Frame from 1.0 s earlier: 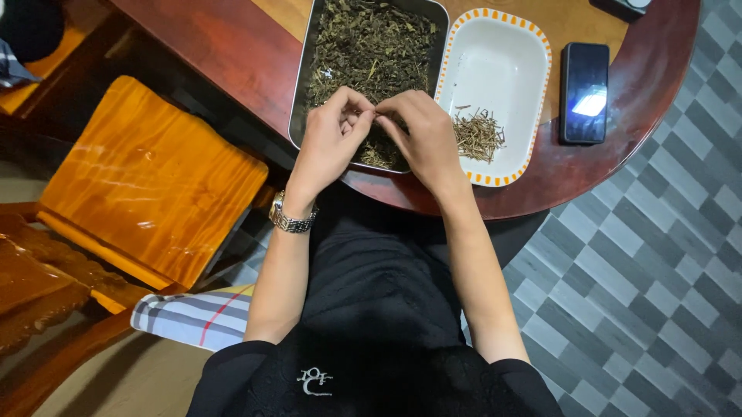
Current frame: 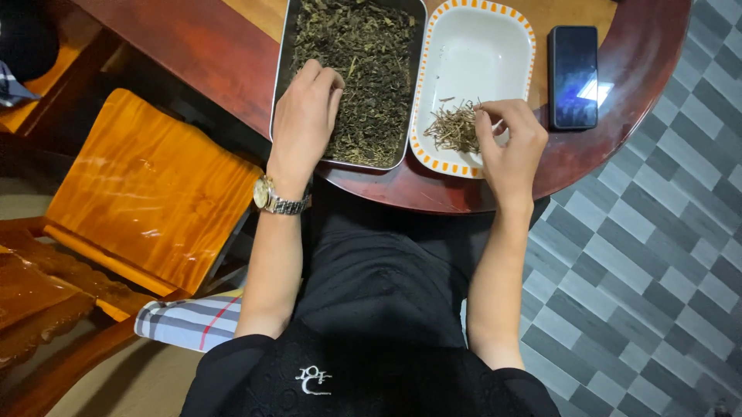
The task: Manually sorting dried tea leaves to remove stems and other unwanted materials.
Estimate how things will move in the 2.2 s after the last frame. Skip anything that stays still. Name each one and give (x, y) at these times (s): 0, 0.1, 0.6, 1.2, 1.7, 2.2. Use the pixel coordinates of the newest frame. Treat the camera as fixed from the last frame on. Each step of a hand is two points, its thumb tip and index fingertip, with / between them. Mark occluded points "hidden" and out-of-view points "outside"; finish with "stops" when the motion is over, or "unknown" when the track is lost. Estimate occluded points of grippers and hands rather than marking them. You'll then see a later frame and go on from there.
left hand: (336, 88)/(336, 90) (345, 88)/(342, 90) (346, 97)/(348, 90) (315, 106)/(340, 102) (338, 84)/(340, 85) (335, 91)/(328, 86)
right hand: (484, 112)/(477, 114) (486, 113)/(476, 109) (487, 118)/(480, 122) (465, 112)/(460, 117) (361, 93)/(365, 87) (344, 104)/(347, 102)

